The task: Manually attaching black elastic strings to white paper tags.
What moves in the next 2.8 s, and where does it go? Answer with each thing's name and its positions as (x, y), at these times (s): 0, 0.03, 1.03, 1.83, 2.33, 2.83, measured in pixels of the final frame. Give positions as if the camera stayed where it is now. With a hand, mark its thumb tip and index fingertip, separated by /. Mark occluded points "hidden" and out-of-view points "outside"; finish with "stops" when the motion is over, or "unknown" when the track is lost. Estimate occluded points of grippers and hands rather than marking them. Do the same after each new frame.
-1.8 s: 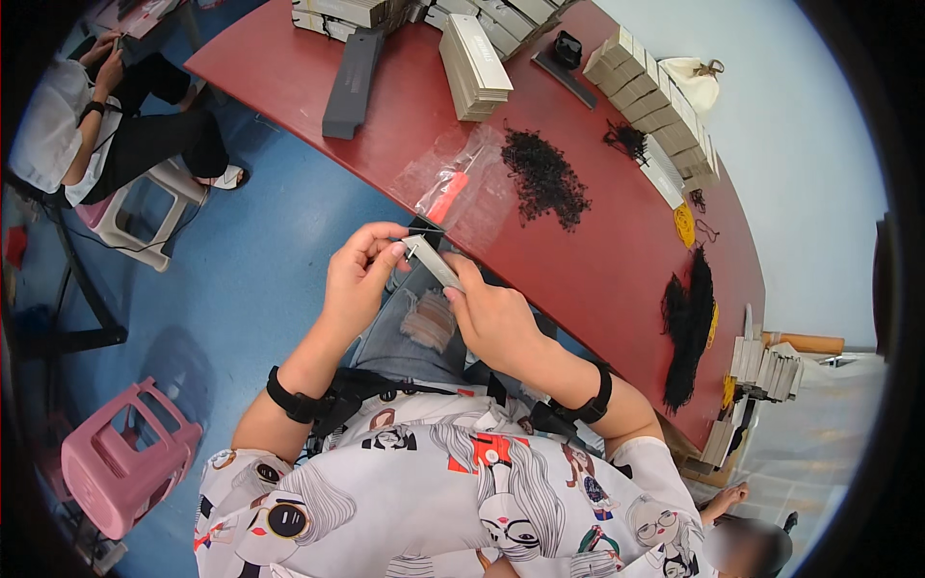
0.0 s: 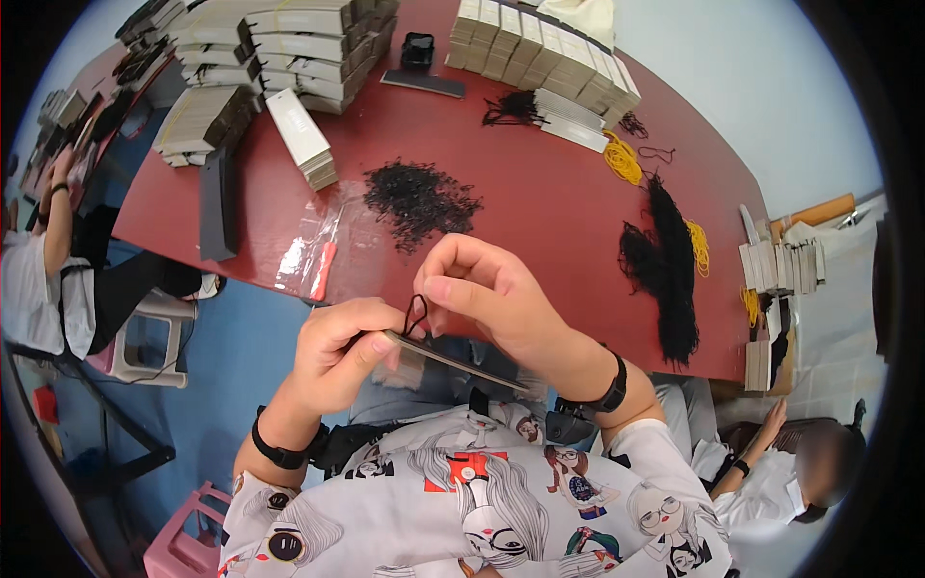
white paper tag: (455, 363) (461, 360) (555, 294) (508, 317) (560, 282) (517, 306)
black elastic string: (415, 315) (420, 314) (532, 253) (571, 253) (585, 241) (589, 238)
left hand: (388, 337)/(402, 334) (394, 335)/(408, 332) (488, 259)/(494, 221) (522, 284)/(531, 242) (535, 288)/(546, 241) (537, 276)/(546, 247)
right hand: (426, 292)/(422, 296) (431, 290)/(426, 293) (557, 268)/(569, 200) (585, 237)/(604, 221) (605, 222)/(626, 225) (618, 216)/(637, 221)

